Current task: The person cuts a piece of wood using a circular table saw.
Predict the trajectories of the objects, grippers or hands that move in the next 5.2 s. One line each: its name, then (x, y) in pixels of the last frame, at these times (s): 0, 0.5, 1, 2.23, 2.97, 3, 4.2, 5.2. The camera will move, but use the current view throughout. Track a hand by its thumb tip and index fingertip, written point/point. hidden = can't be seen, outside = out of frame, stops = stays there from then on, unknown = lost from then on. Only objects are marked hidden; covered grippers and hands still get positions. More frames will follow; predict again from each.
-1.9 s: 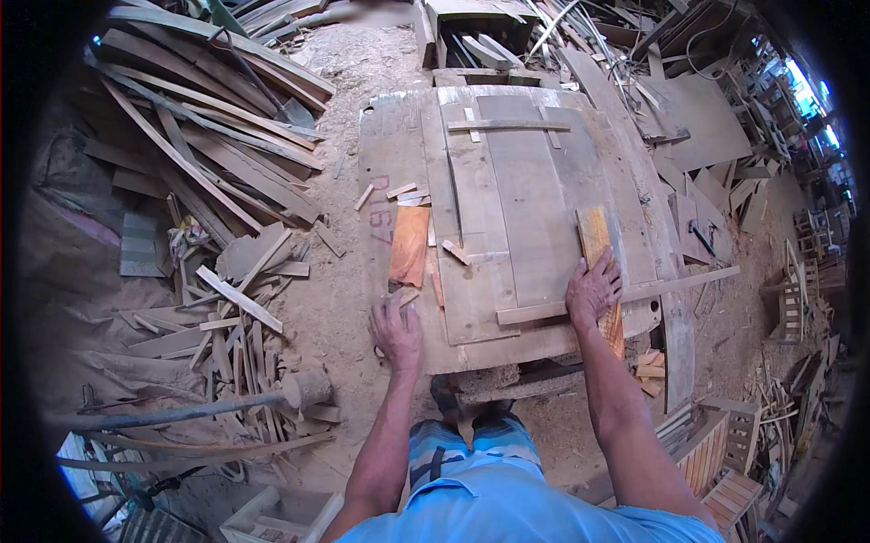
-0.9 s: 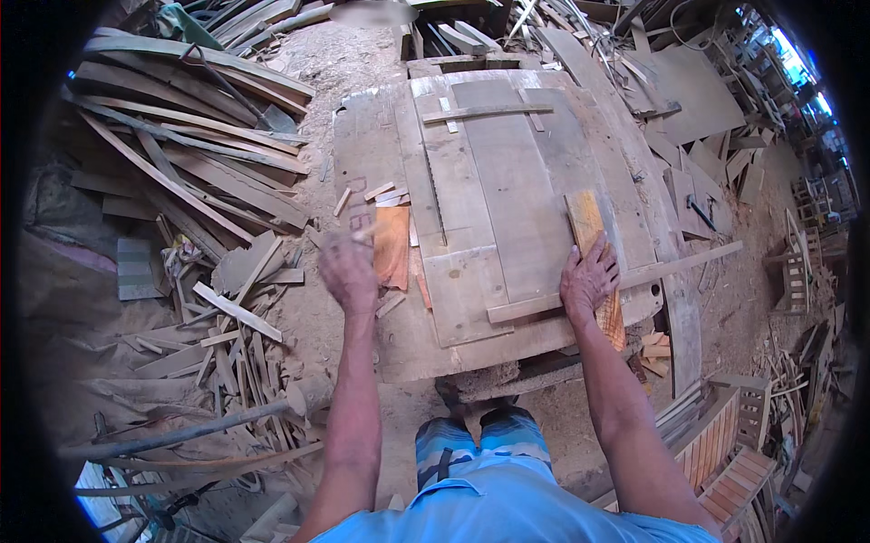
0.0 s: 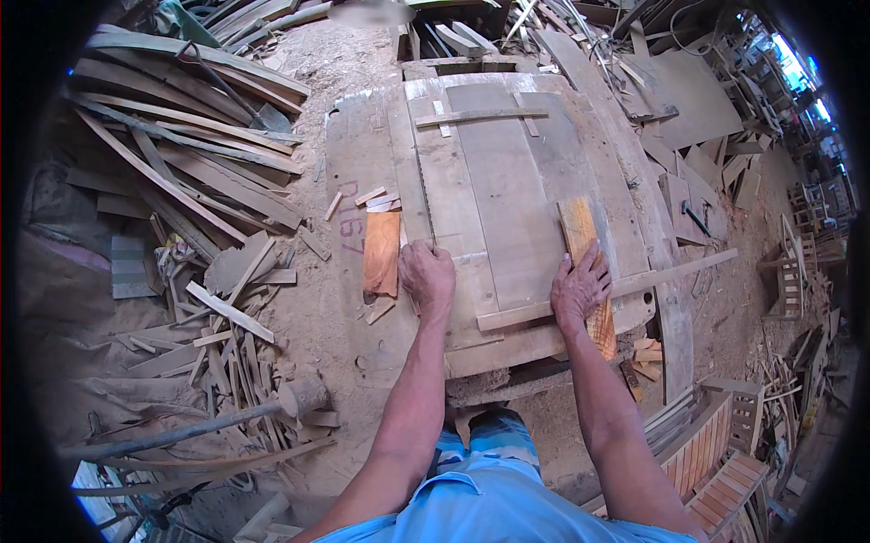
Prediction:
thin orange wood strip: (414, 297) (414, 297) (414, 297) (414, 297) (412, 328) (411, 327) hidden hidden
short tan wood scrap: (379, 311) (379, 311) (379, 311) (379, 311) (357, 297) (356, 296) hidden hidden
left hand: (434, 249)/(427, 250) (437, 251)/(426, 251) (394, 236)/(375, 229) (385, 147)/(372, 141) (407, 289)/(402, 277) (404, 288)/(401, 275) (386, 310)/(348, 298) (302, 367)/(305, 360)

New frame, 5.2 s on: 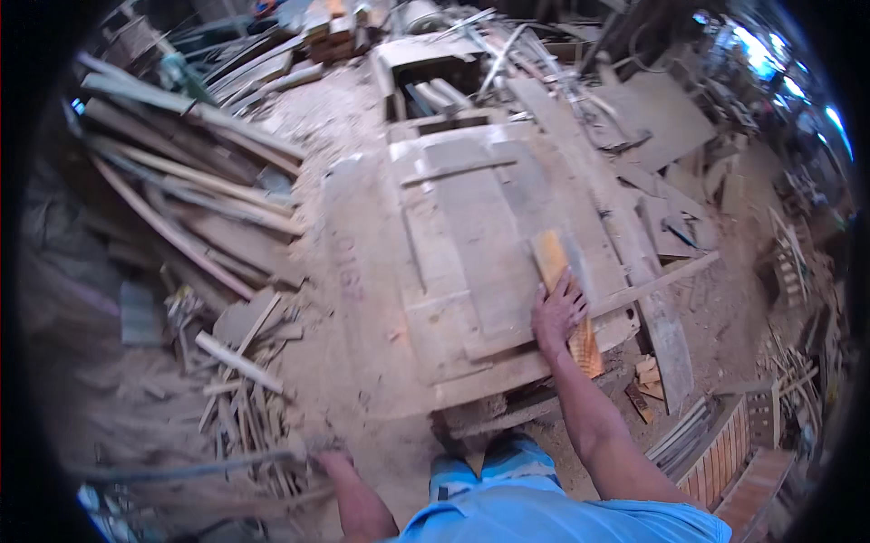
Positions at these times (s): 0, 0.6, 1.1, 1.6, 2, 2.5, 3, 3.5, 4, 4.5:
yellow-orange wooden plank: (567, 301) (558, 305) (572, 312) (550, 315) (553, 314) (558, 310) (554, 309) (578, 325) (596, 365) (545, 395)
left hand: (310, 406)/(313, 400) (394, 350)/(387, 332) (476, 174)/(460, 149) (566, 301)/(557, 278) (570, 305)/(560, 283) (579, 305)/(567, 282) (576, 303)/(562, 278) (571, 322)/(558, 325) (562, 426)/(550, 375) (511, 434)/(512, 386)
right hand: (543, 287)/(570, 267) (527, 291)/(555, 268) (552, 317)/(562, 295) (589, 390)/(583, 387) (578, 389)/(575, 385) (589, 390)/(585, 388) (599, 381)/(586, 374) (599, 385)/(600, 371) (624, 380)/(607, 355) (600, 366)/(600, 342)

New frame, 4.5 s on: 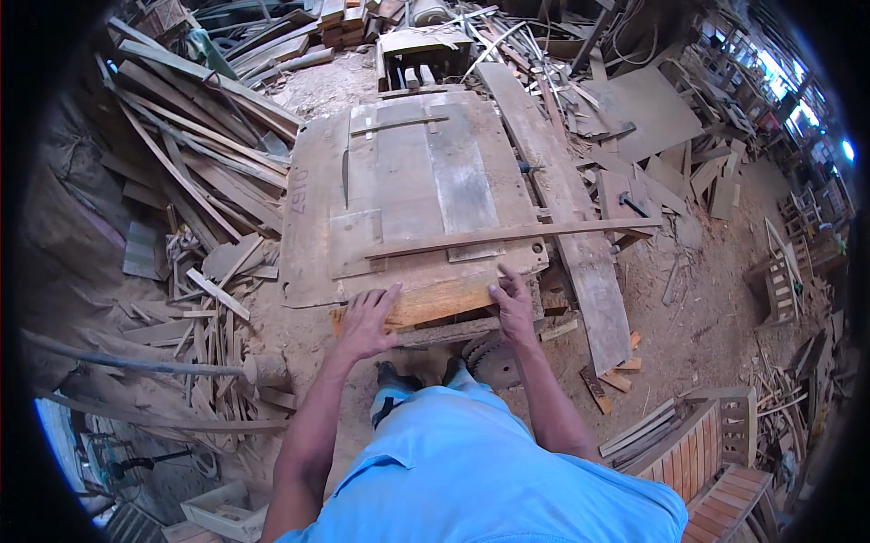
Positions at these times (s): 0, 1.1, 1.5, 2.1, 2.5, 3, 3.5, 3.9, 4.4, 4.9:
yellow-orange wooden plank: (428, 301) (420, 272) (419, 269) (412, 241) (413, 240) (409, 243) (409, 243) (409, 242) (411, 242) (406, 229)
left hand: (391, 333)/(394, 283) (416, 276)/(408, 251) (413, 252)/(406, 243) (412, 226)/(404, 220) (411, 221)/(404, 215) (404, 221)/(404, 218) (402, 223)/(402, 216) (404, 220)/(404, 215) (403, 223)/(401, 216) (404, 208)/(398, 207)
right hand: (490, 285)/(498, 267) (483, 281)/(494, 253) (479, 278)/(489, 251) (446, 252)/(460, 215) (415, 260)/(418, 215) (407, 260)/(410, 216) (408, 260)/(409, 220) (410, 259)/(412, 221) (408, 257)/(410, 220) (411, 245)/(413, 206)

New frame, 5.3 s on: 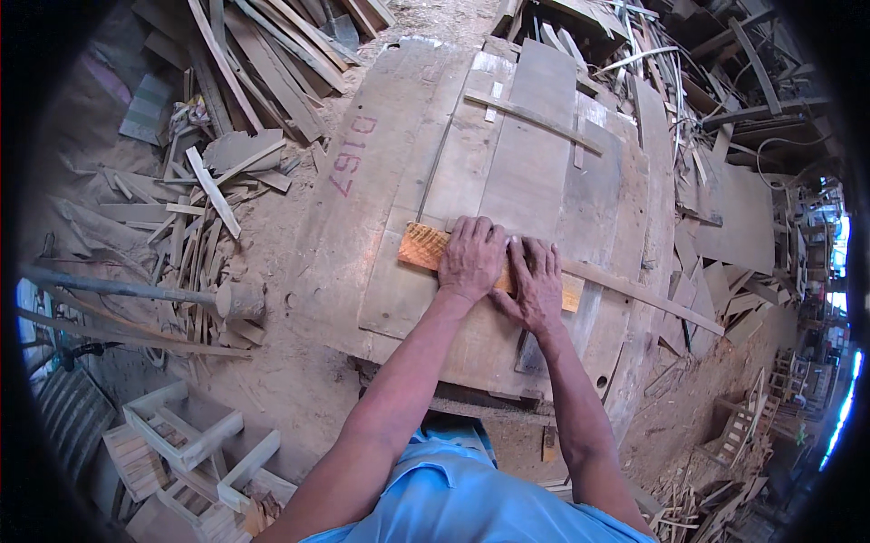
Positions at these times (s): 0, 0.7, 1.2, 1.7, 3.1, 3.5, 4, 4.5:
yellow-orange wooden plank: (491, 267) (496, 247) (500, 224) (499, 256) (491, 291) (490, 292) (489, 283) (493, 263)
small orange end-cut piece: hidden hidden (417, 200) (414, 177) stops
left hand: (504, 243)/(496, 238) (508, 225)/(500, 218) (514, 199)/(507, 194) (507, 229)/(499, 225) (510, 297)/(522, 279) (510, 291)/(517, 274) (508, 277)/(500, 266) (510, 255)/(503, 250)

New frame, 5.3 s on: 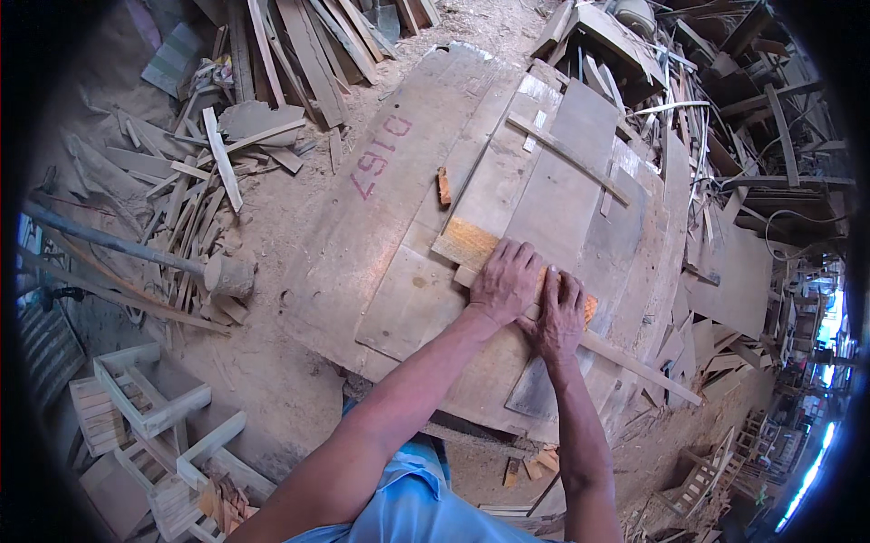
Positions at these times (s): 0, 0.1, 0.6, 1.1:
yellow-orange wooden plank: (515, 271) (516, 268) (529, 251) (490, 307)
plywood saw sled with long fence: (534, 238) (534, 237) (530, 239) (529, 267)
left hand: (534, 271)/(530, 265) (536, 269)/(532, 263) (544, 248)/(541, 242) (509, 327)/(515, 310)
right hand: (511, 312)/(553, 268) (513, 309)/(555, 265) (521, 289)/(563, 248) (534, 343)/(550, 319)

